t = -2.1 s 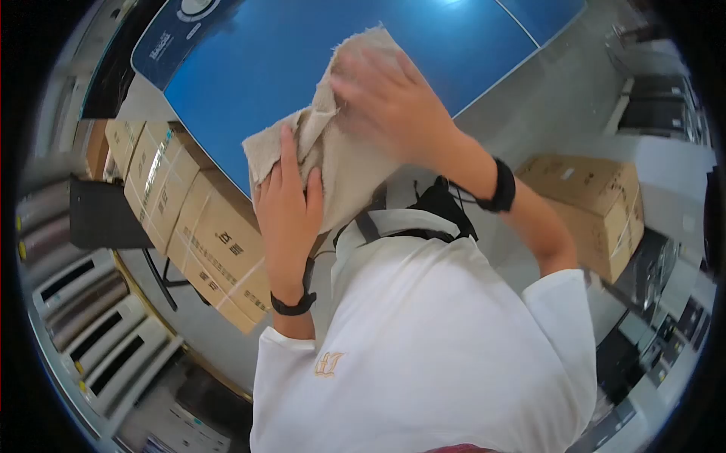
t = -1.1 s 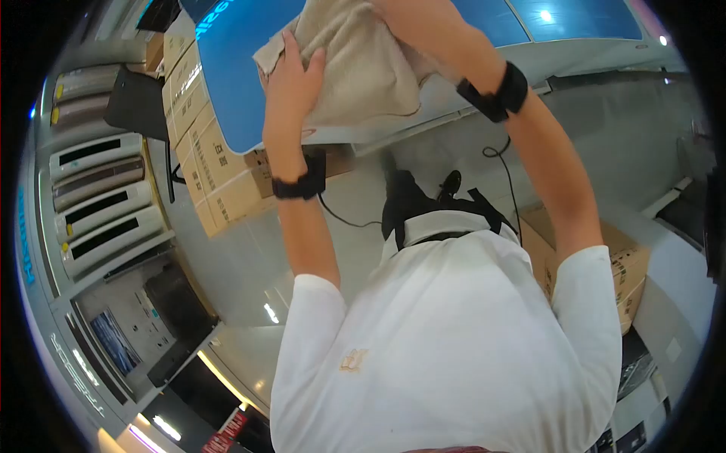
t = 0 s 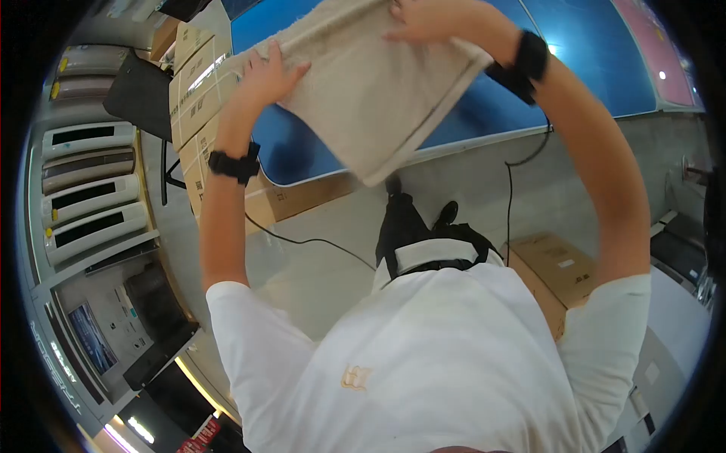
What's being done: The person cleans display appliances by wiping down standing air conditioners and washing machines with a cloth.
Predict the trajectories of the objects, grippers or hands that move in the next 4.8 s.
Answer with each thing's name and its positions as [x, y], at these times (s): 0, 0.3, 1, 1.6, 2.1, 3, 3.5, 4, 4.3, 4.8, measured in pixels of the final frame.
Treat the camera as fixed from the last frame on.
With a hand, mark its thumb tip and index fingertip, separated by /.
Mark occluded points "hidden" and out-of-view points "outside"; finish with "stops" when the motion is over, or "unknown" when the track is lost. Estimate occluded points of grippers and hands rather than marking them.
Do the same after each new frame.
beige cleaning cloth: [361, 82] [330, 55] [320, 52] [333, 101] [438, 80] [545, 62] [561, 44] [597, 56] [614, 63] [658, 90]
left hand: [304, 67]/[271, 42] [277, 44]/[257, 25] [271, 52]/[263, 24] [268, 86]/[274, 54] [340, 42]/[370, 23] [521, 49]/[532, 34] [539, 7]/outside unknown
right hand: [406, 37]/[405, 25] [344, 30]/[348, 24] [370, 67]/[349, 45] [361, 81]/[342, 57] [506, 67]/[487, 41] [587, 91]/[584, 69] [590, 62]/[586, 47] unknown

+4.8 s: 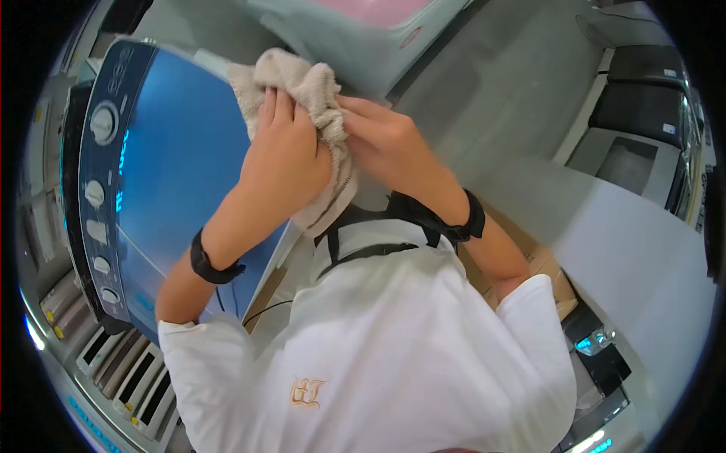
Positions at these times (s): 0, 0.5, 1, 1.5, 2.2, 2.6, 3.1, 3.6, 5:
beige cleaning cloth: [309, 113] outside outside outside outside outside outside outside outside
left hand: [315, 137]/[308, 96] [378, 10]/outside outside outside outside outside outside outside outside
right hand: [345, 136]/[334, 120] outside outside outside outside outside outside outside outside

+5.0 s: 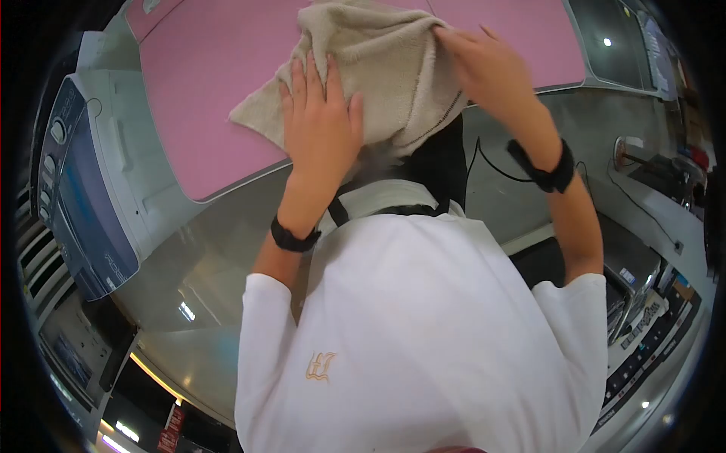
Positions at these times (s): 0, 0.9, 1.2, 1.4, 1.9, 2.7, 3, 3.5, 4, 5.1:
beige cleaning cloth: [369, 77] [409, 74] [413, 60] [404, 75] [405, 73] [473, 69] [497, 54] [591, 45] [613, 62] [636, 66]
left hand: [358, 99]/[331, 59] [402, 125]/[389, 76] [422, 95]/[407, 52] [405, 117]/[395, 73] [416, 110]/[401, 64] [469, 107]/[473, 67] [500, 98]/[505, 66] [585, 80]/[587, 49] [612, 88]/[612, 61] [636, 65]/[631, 46]
right hand: [458, 63]/[441, 43] [468, 95]/[471, 78] [449, 50]/[451, 41] [449, 90]/[446, 74] [457, 89]/[454, 68] [530, 92]/[529, 75] [536, 73]/[536, 58] [609, 80]/[611, 67] [622, 81]/[625, 72] [644, 68]/[643, 57]

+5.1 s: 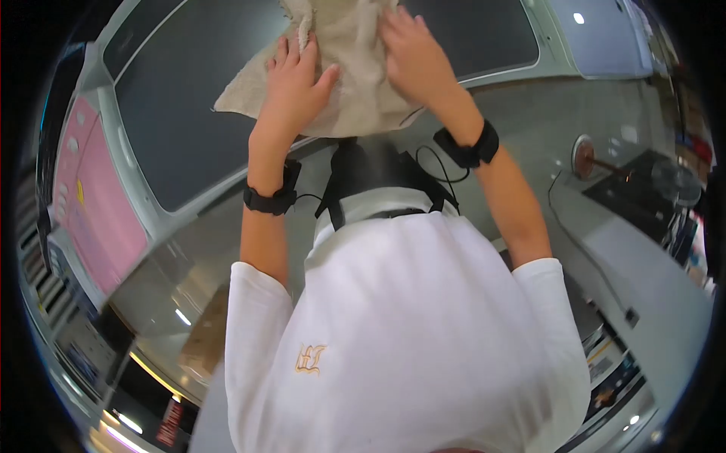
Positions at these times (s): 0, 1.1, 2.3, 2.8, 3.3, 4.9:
beige cleaning cloth: [338, 70] [306, 96] [327, 67] [410, 45] [435, 42] hidden
left hand: [334, 70]/[312, 35] [278, 106]/[248, 84] [310, 85]/[275, 60] [398, 69]/[366, 40] [420, 57]/[403, 18] unknown
right hand: [395, 46]/[383, 23] [362, 47]/[337, 23] [397, 59]/[379, 36] [472, 55]/[469, 40] [489, 40]/[486, 27] unknown

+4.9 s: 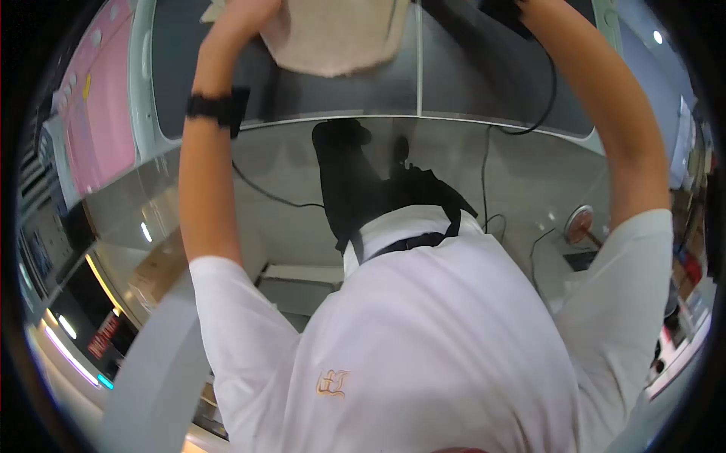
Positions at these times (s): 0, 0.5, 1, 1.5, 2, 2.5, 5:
beige cleaning cloth: hidden [260, 79] [346, 55] [461, 49] [640, 160] [641, 164] [660, 155]

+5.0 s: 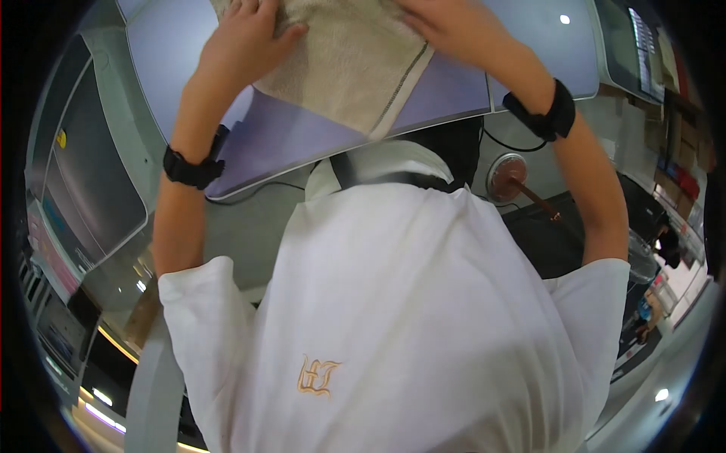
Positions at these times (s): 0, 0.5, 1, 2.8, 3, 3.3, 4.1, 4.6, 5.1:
beige cleaning cloth: [340, 54] [253, 75] [251, 76] [530, 40] [523, 46] [517, 75] [556, 72] [597, 86] [638, 86]
left hand: [296, 16]/outside [194, 46]/[160, 28] [195, 60]/[166, 40] outside outside [510, 54]/[528, 22] [523, 90]/[534, 74] [574, 110]/[577, 91] [624, 78]/[630, 63]
right hand: [407, 10]/outside [264, 23]/[240, 11] [264, 57]/[250, 47] outside [554, 14]/[552, 17] [562, 92]/[561, 80] [556, 95]/[568, 88] [591, 107]/[592, 101] [642, 105]/[647, 102]

